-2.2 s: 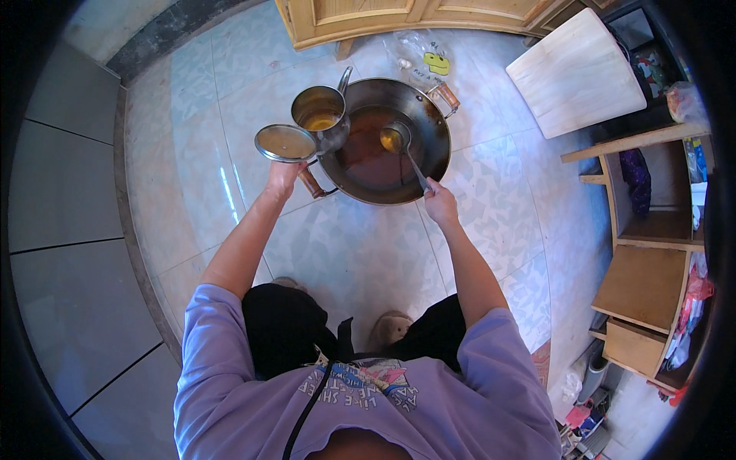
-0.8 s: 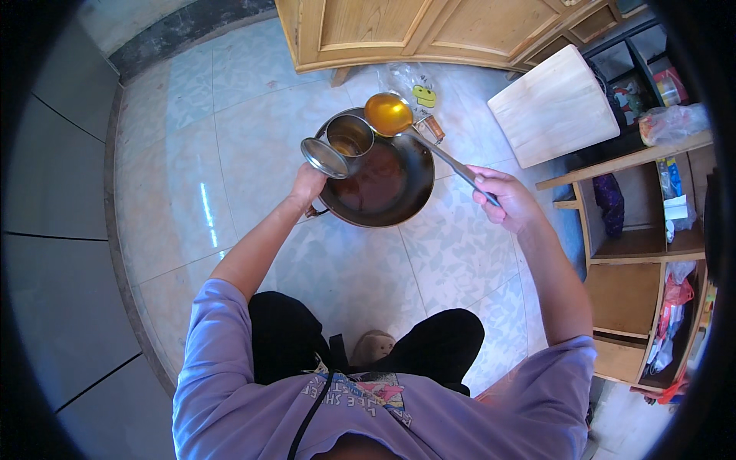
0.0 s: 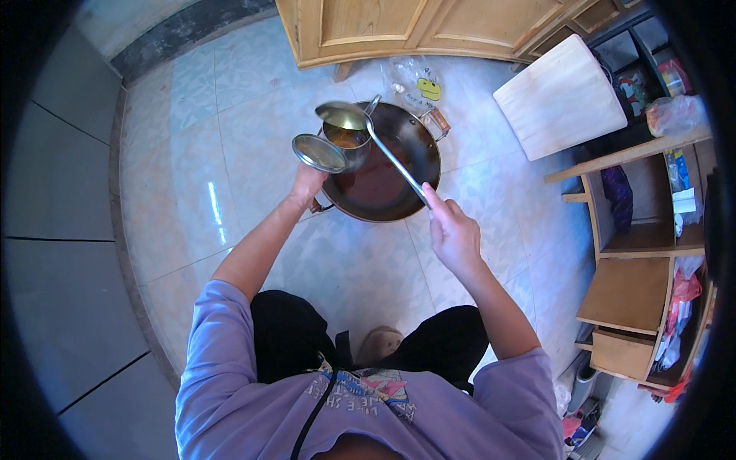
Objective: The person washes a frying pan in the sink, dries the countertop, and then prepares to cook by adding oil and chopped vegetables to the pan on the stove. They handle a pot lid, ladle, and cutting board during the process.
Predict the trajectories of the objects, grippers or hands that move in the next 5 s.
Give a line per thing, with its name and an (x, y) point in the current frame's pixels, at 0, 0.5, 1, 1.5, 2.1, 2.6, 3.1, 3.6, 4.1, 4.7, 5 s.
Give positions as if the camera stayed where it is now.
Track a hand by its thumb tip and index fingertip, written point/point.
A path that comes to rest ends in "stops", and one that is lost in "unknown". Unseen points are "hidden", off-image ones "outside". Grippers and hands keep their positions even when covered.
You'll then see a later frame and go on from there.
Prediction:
steel oil pot with hinged lid: (346, 139) (333, 136) (329, 137) (333, 136) (352, 138) (356, 140) (350, 145) (334, 138) (332, 139) (334, 136) (340, 135)
long steel ladle: (385, 151) (418, 168) (392, 183) (416, 173) (441, 147) (416, 137) (396, 156) (417, 170) (393, 181) (426, 173) (446, 166)
left hand: (325, 161)/(328, 158) (315, 162)/(317, 157) (309, 165)/(310, 164) (313, 163)/(316, 163) (328, 165)/(332, 165) (334, 166)/(337, 162) (326, 165)/(330, 162) (315, 164)/(317, 160) (311, 166)/(312, 161) (313, 166)/(315, 160) (319, 163)/(321, 157)
right hand: (434, 215)/(430, 185) (437, 206)/(439, 189) (409, 208)/(408, 198) (443, 197)/(437, 191) (485, 176)/(473, 165) (455, 197)/(453, 170) (432, 218)/(430, 192) (434, 205)/(435, 190) (412, 204)/(408, 198) (449, 198)/(444, 190) (477, 193)/(468, 186)

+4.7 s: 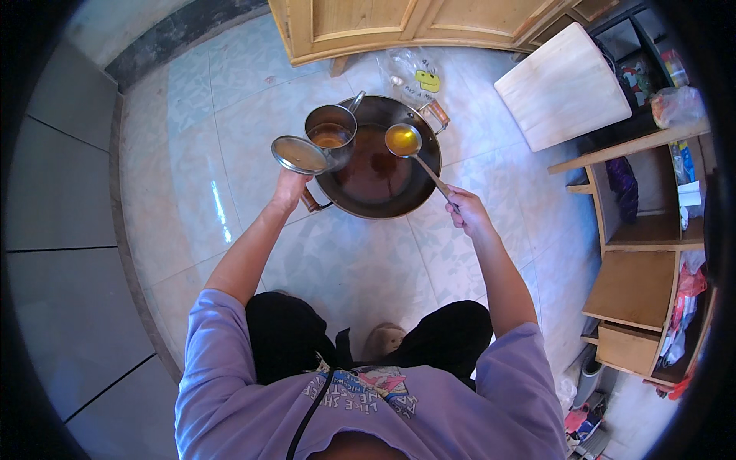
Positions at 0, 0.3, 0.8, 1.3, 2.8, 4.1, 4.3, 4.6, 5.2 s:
steel oil pot with hinged lid: (331, 135) (337, 133) (359, 126) (358, 117) hidden hidden hidden hidden hidden
long steel ladle: (427, 169) (446, 162) (473, 140) (468, 98) hidden hidden hidden hidden hidden
left hand: (311, 165)/(313, 159) (316, 162)/(319, 156) (338, 150)/(341, 150) (332, 149)/(332, 140) unknown
right hand: (451, 195)/(445, 186) (478, 190)/(470, 182) (526, 173)/(512, 162) (566, 141)/(535, 126) unknown

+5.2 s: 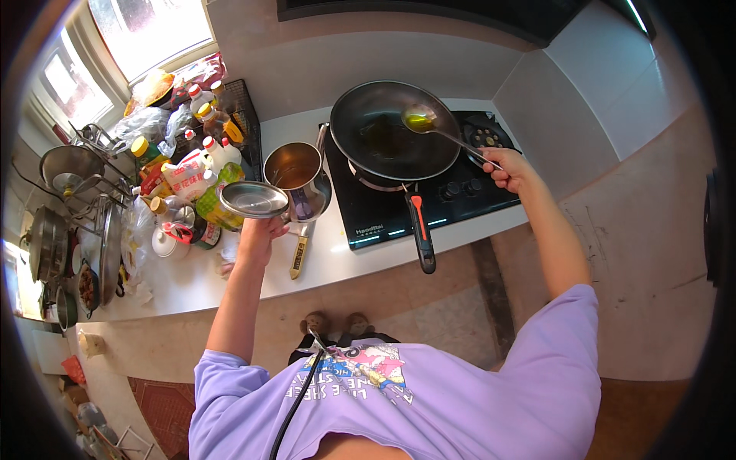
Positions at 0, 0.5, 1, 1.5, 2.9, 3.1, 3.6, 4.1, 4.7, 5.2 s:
steel oil pot with hinged lid: (297, 178) (304, 179) (308, 180) (306, 181) (181, 288) (174, 283) (172, 281) (175, 275) (169, 279) (169, 279)
long steel ladle: (452, 138) (440, 135) (419, 133) (345, 160) (176, 298) (176, 296) (176, 290) (178, 285) (178, 283) (177, 280)
left hand: (273, 205)/(278, 209) (288, 206)/(290, 205) (298, 209)/(299, 210) (296, 210)/(296, 210) (176, 316)/(178, 312) (174, 310)/(176, 310) (171, 304)/(174, 299) (179, 304)/(181, 299) (171, 302)/(173, 298) (168, 300)/(175, 299)
right hand: (486, 153)/(477, 149) (484, 150)/(472, 146) (474, 143)/(461, 139) (410, 181)/(398, 169) (242, 328)/(215, 318) (235, 319)/(209, 311) (229, 306)/(207, 301) (227, 302)/(207, 294) (223, 296)/(207, 287) (221, 286)/(206, 276)

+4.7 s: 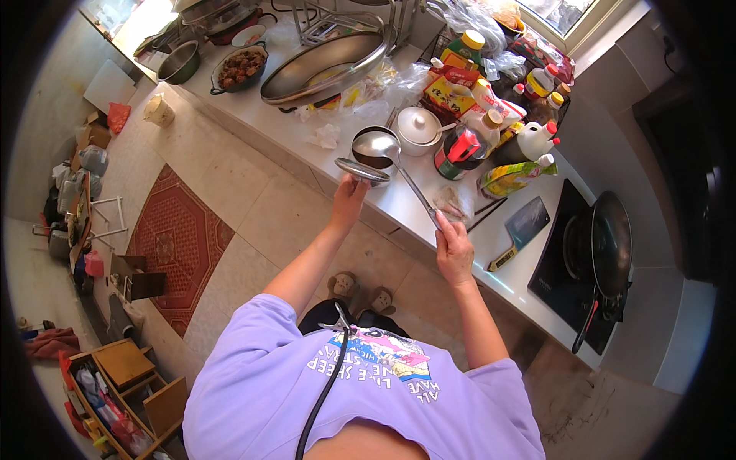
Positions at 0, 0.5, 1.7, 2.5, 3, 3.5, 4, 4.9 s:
left hand: (366, 179)/(366, 176) (367, 175)/(366, 178) (367, 166)/(350, 160) (367, 175)/(349, 164) (367, 175)/(349, 159) (369, 179)/(348, 161) (333, 170)/(325, 153) (296, 154)/(301, 135)
right hand: (440, 233)/(440, 215) (449, 225)/(450, 207) (461, 215)/(462, 196) (448, 214)/(451, 200) (448, 209)/(450, 196) (447, 210)/(450, 191) (447, 226)/(454, 205) (306, 209)/(304, 198)

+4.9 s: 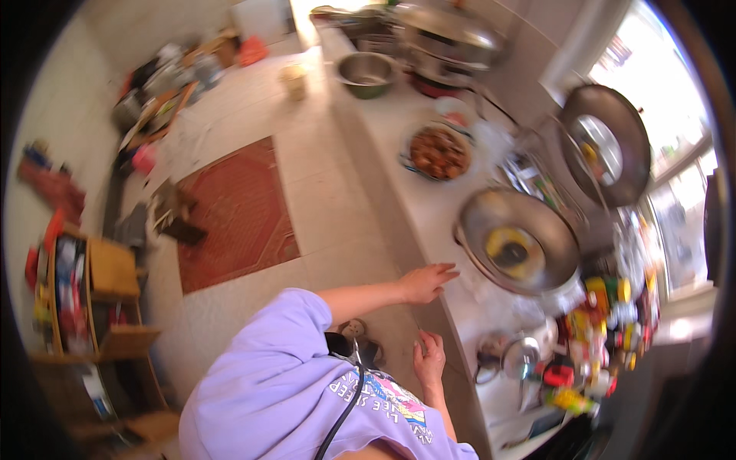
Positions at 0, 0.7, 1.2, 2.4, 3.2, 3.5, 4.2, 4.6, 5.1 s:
gray cutting board with dark rim: hidden (165, 112) (165, 112) (167, 118) (169, 117) (168, 116) (141, 137) (135, 161) (147, 179)
bunch of chopped white scallion: hidden hidden hidden (172, 130) (176, 129) (176, 128) (142, 164) (144, 204) (172, 231)
left hand: (440, 288)/(455, 273) (224, 245)/(224, 248) (202, 190)/(205, 194) (167, 143)/(171, 149) (167, 144)/(173, 149) (168, 145)/(174, 147) (158, 157)/(162, 162) (183, 166)/(182, 172) (214, 165)/(213, 182)
right hand: (417, 344)/(422, 334) (315, 182)/(315, 176) (270, 92)/(269, 90) (188, 106)/(190, 105) (192, 106)/(195, 106) (188, 104)/(192, 105) (138, 136)/(142, 137) (124, 190)/(129, 187) (128, 234)/(124, 241)

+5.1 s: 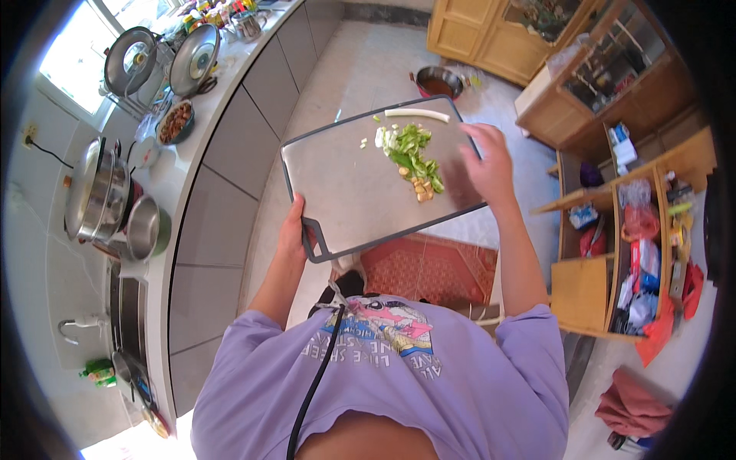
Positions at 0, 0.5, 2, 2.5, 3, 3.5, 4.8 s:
gray cutting board with dark rim: (382, 178) (328, 12) outside outside outside outside outside
bunch of chopped white scallion: (385, 138) (356, 46) outside outside outside outside hidden
left hand: (296, 193)/(318, 194) (286, 89)/(302, 91) outside outside outside outside outside
right hand: (464, 149)/(466, 133) (376, 42)/(374, 43) outside outside outside outside outside

